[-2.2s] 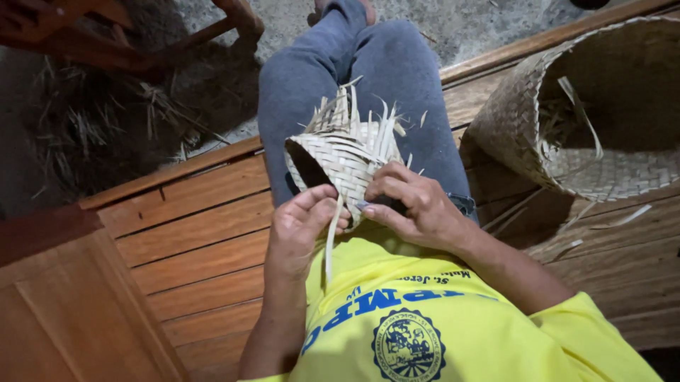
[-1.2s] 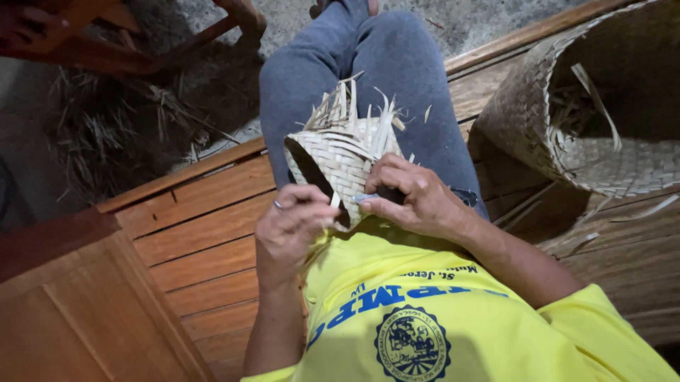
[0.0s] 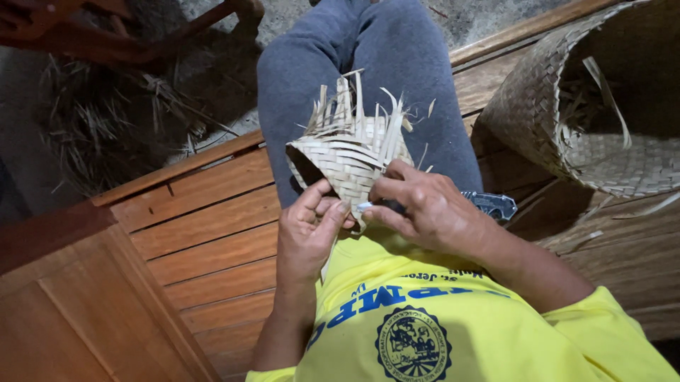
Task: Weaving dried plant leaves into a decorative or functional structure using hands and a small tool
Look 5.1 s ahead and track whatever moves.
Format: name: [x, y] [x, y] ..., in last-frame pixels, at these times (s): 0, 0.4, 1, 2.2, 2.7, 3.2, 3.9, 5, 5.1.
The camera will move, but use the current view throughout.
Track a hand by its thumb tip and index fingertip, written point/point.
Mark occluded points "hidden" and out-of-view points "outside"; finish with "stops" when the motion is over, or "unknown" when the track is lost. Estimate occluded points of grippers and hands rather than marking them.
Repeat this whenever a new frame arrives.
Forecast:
left hand: [344, 206]/[337, 178] [343, 204]/[338, 177] [342, 203]/[343, 194] [355, 218]/[352, 207] [350, 212]/[356, 226] [337, 208]/[337, 203] [350, 213]/[351, 215] stops

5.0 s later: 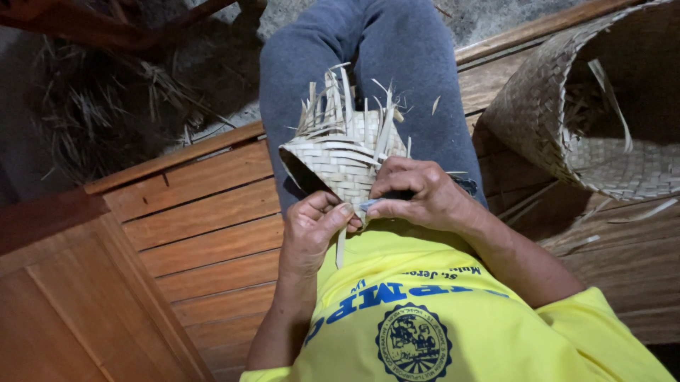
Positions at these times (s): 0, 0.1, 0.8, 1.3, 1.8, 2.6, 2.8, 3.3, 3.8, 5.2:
right hand: [371, 213]/[369, 200] [371, 214]/[369, 200] [372, 215]/[371, 200] [369, 213]/[375, 201] [371, 216]/[378, 202] [380, 219]/[384, 208] [375, 214]/[379, 203] [373, 212]/[377, 204] [378, 220]/[385, 208] [380, 218]/[378, 207]

